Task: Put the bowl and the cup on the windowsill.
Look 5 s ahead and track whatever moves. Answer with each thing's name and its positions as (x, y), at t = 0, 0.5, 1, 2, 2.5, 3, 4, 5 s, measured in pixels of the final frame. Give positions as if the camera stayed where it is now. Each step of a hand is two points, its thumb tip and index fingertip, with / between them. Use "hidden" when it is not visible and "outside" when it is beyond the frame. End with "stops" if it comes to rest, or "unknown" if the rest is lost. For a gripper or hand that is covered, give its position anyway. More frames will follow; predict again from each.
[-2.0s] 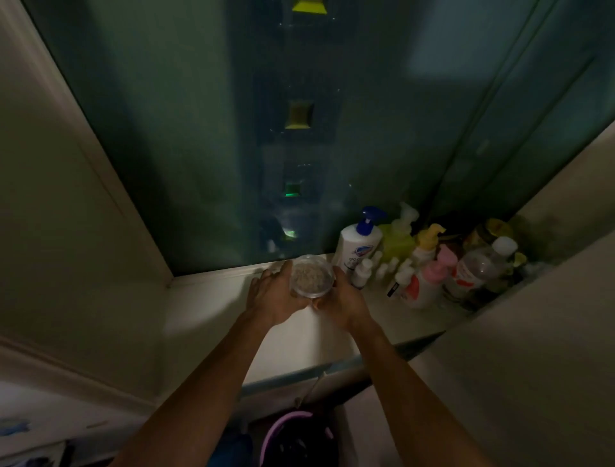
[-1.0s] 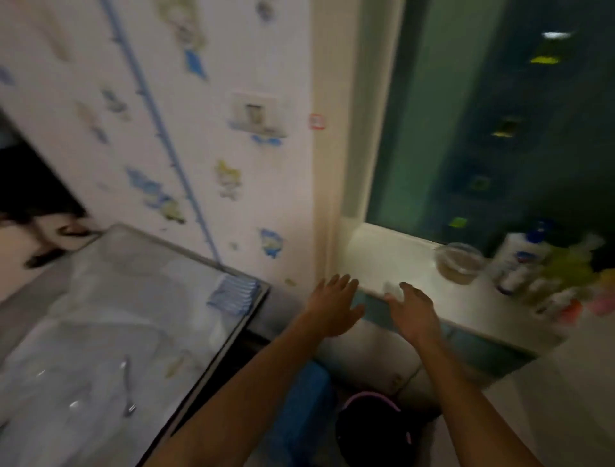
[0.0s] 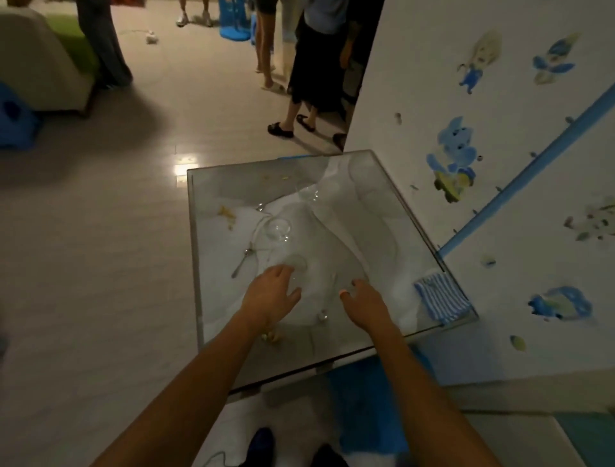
long metal spoon: (329, 299) (329, 299) (327, 307) (300, 255) (300, 264) (296, 260) (297, 266) (297, 266)
small metal teaspoon: (242, 261) (242, 261) (242, 261) (242, 261) (242, 261) (242, 261) (245, 258) (282, 226)
left hand: (300, 287)/(291, 266) (308, 278)/(277, 257) (305, 275)/(288, 260) (304, 276)/(288, 259) (304, 276)/(289, 262) (304, 280)/(289, 266) (244, 267)/(239, 265) (278, 235)/(261, 218)
right hand: (342, 289)/(354, 281) (333, 278)/(340, 281) (332, 283)/(336, 284) (311, 244)/(312, 242) (303, 265)/(304, 260) (304, 255)/(310, 251) (306, 245)/(305, 246) (287, 224)/(285, 231)

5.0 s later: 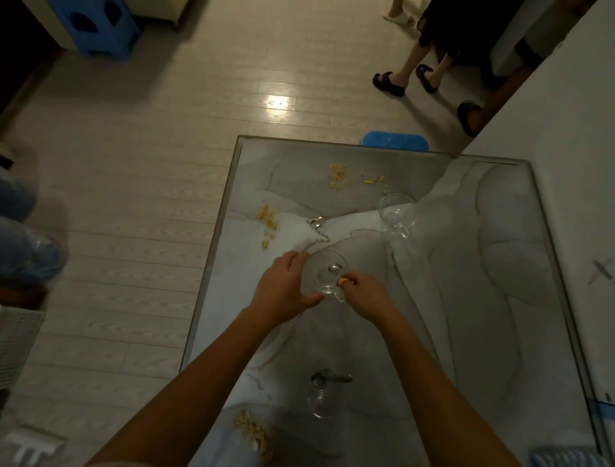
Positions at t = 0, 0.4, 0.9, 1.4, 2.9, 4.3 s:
small metal teaspoon: (328, 219) (328, 219) (328, 219) (326, 218) (403, 220) (402, 235)
left hand: (323, 297)/(307, 254) (329, 295)/(315, 250) (332, 290)/(313, 242) (323, 247)/(312, 231) (345, 249)/(330, 234) (328, 420)/(331, 363)
right hand: (342, 281)/(337, 289) (337, 281)/(336, 274) (365, 269)/(366, 271) (345, 224)/(337, 210) (411, 227)/(418, 219) (314, 391)/(329, 364)

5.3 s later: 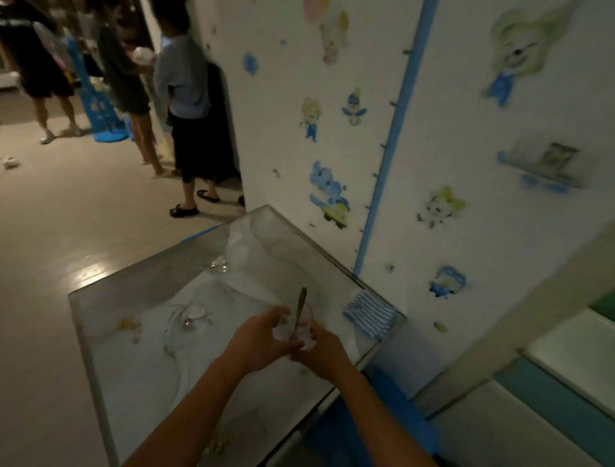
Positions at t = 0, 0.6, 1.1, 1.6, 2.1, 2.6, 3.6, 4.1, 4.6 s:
tall clear drinking glass: (293, 328) (536, 427) outside outside outside outside (608, 304) (606, 310) (606, 310)
long metal spoon: (300, 310) (557, 392) outside outside outside outside outside outside outside
left hand: (306, 343)/(291, 311) outside/(551, 398) outside outside outside outside outside/(605, 317) outside (488, 366)/(459, 317)
right hand: (288, 354)/(293, 334) (528, 465)/(537, 428) outside outside outside outside outside outside (540, 369)/(549, 349)

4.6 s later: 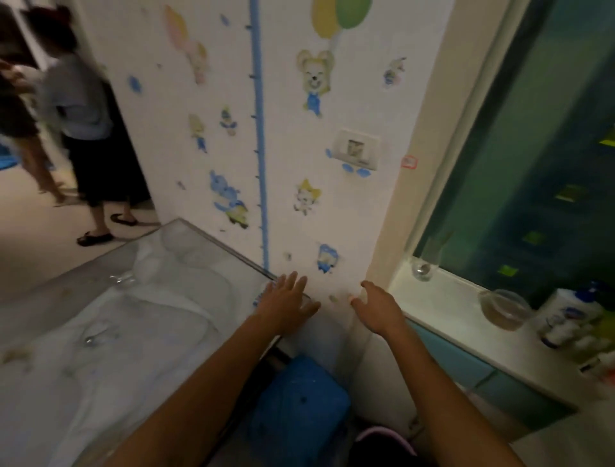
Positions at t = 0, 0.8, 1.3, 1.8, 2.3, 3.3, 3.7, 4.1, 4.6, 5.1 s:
clear glass cup with handle: (98, 333) (98, 333) (98, 333) (98, 333) (90, 336) (173, 290) (260, 285) (347, 298) (440, 316) (451, 299)
small metal teaspoon: (98, 336) (98, 336) (98, 336) (98, 336) (96, 336) (181, 287) (267, 286) (354, 303) (451, 320) (466, 301)
left hand: (317, 302)/(303, 274) (101, 341)/(63, 330) (79, 344)/(38, 337) (84, 344)/(53, 330) (92, 343)/(71, 332) (180, 296)/(157, 282) (268, 296)/(246, 273) (357, 314)/(341, 291) (448, 333)/(441, 310) (459, 311)/(451, 291)
right hand: (351, 296)/(363, 284) (158, 306)/(164, 295) (130, 315)/(135, 304) (106, 335)/(115, 327) (104, 340)/(106, 339) (192, 297)/(191, 296) (276, 297)/(274, 296) (362, 322)/(359, 318) (458, 339)/(454, 337) (469, 318)/(467, 314)

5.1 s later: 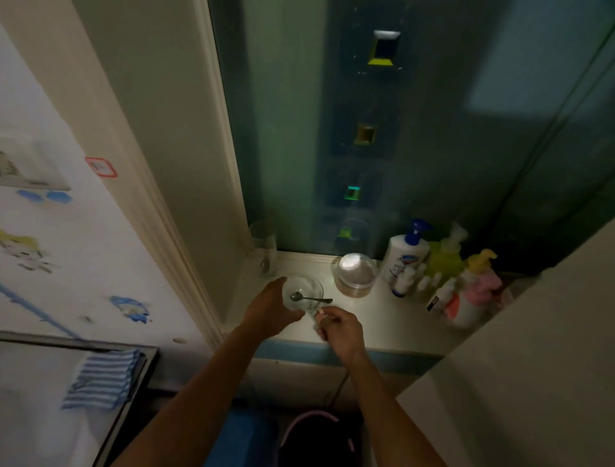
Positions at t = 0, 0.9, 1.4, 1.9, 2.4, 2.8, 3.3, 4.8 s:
clear glass cup with handle: (302, 294) (309, 266) stops
small metal teaspoon: (310, 298) (315, 269) stops
left hand: (305, 316)/(294, 291) (305, 284)/(294, 258) (297, 293)/(292, 277) (235, 352)/(223, 322) outside outside outside outside
right hand: (319, 316)/(314, 314) (314, 287)/(318, 283) (317, 290)/(316, 295) (254, 332)/(275, 310) outside outside outside outside

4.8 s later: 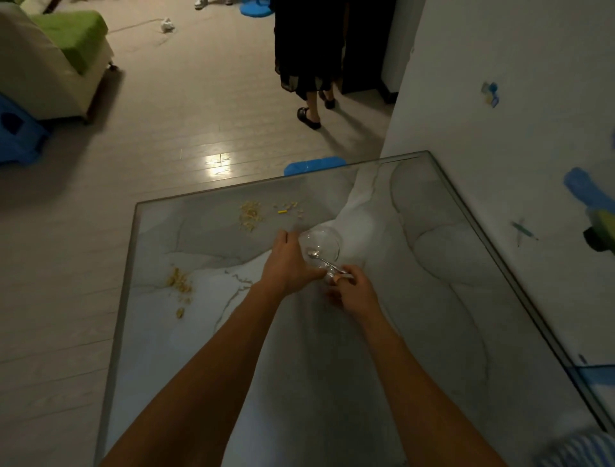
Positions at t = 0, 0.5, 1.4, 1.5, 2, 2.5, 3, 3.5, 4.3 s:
clear glass cup with handle: (321, 247) (338, 305) hidden hidden hidden hidden hidden hidden hidden
small metal teaspoon: (330, 265) (353, 329) hidden hidden hidden hidden hidden hidden hidden
left hand: (328, 272)/(300, 236) (352, 337)/(307, 262) unknown
right hand: (333, 277)/(333, 273) (362, 348)/(362, 344) unknown

